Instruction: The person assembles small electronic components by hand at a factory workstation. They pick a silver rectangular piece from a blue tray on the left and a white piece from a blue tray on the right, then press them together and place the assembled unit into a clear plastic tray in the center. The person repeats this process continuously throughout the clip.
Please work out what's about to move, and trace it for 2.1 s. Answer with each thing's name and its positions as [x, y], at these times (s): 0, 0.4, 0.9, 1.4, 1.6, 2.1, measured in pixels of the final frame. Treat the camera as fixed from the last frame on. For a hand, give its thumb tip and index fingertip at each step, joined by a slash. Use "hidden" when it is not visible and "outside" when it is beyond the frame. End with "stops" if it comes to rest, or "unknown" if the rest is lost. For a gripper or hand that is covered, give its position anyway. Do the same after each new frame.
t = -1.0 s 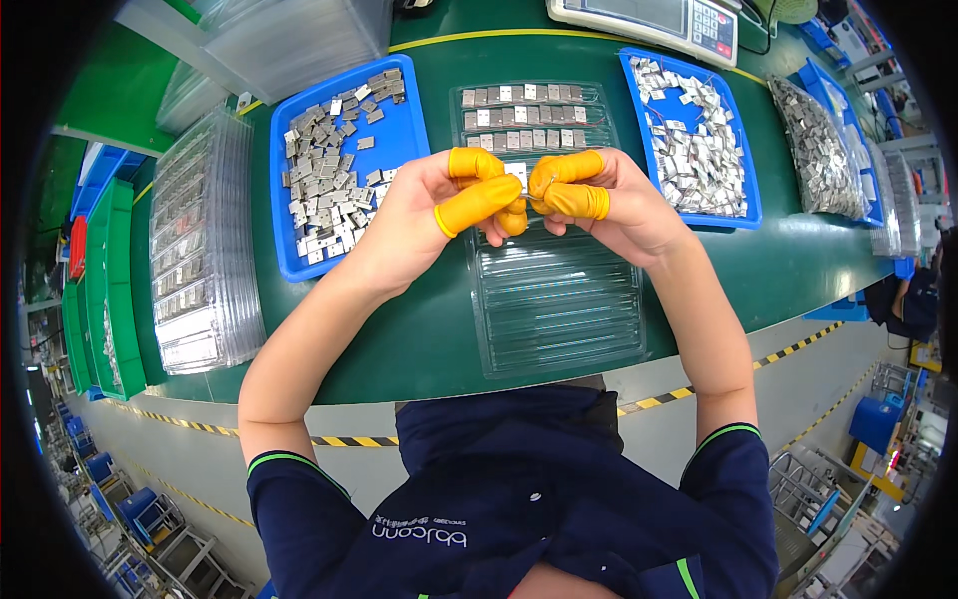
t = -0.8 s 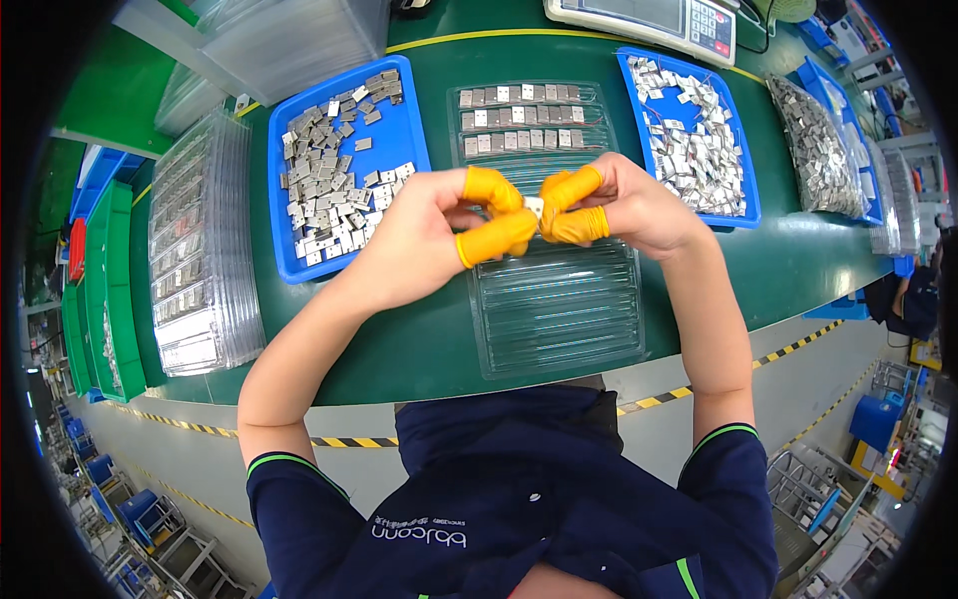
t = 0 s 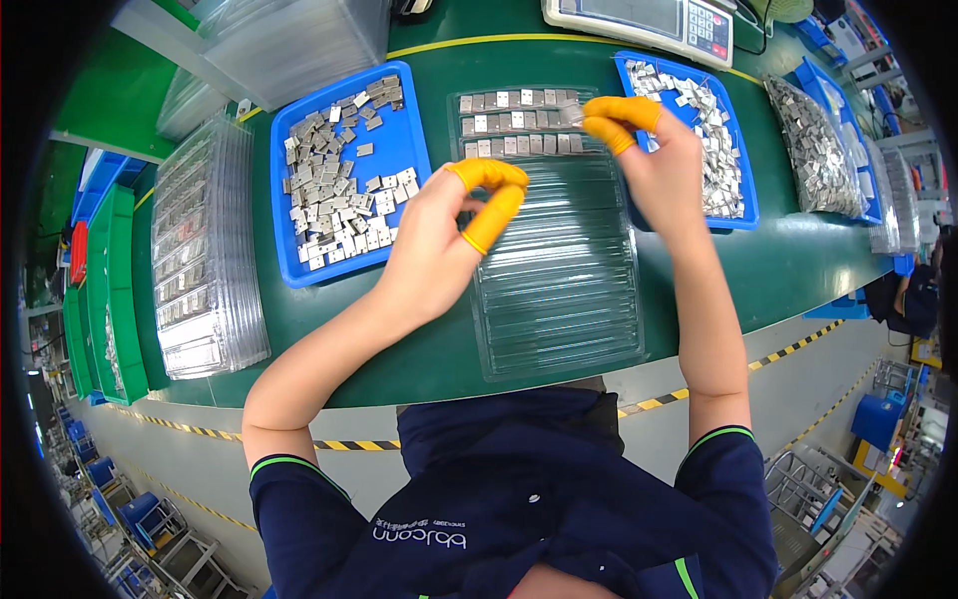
small silver and white component: [572, 114] [583, 135] hidden hidden hidden hidden
left hand: [511, 198]/[513, 178] [583, 207]/[565, 141] [597, 212]/[573, 149] [604, 213]/[583, 140] [602, 212]/[580, 135] [607, 193]/[590, 125]
right hand: [593, 134]/[594, 116] [618, 141]/[618, 132] [615, 151]/[618, 136] [619, 153]/[615, 141] [614, 151]/[611, 143] [615, 116]/[615, 105]

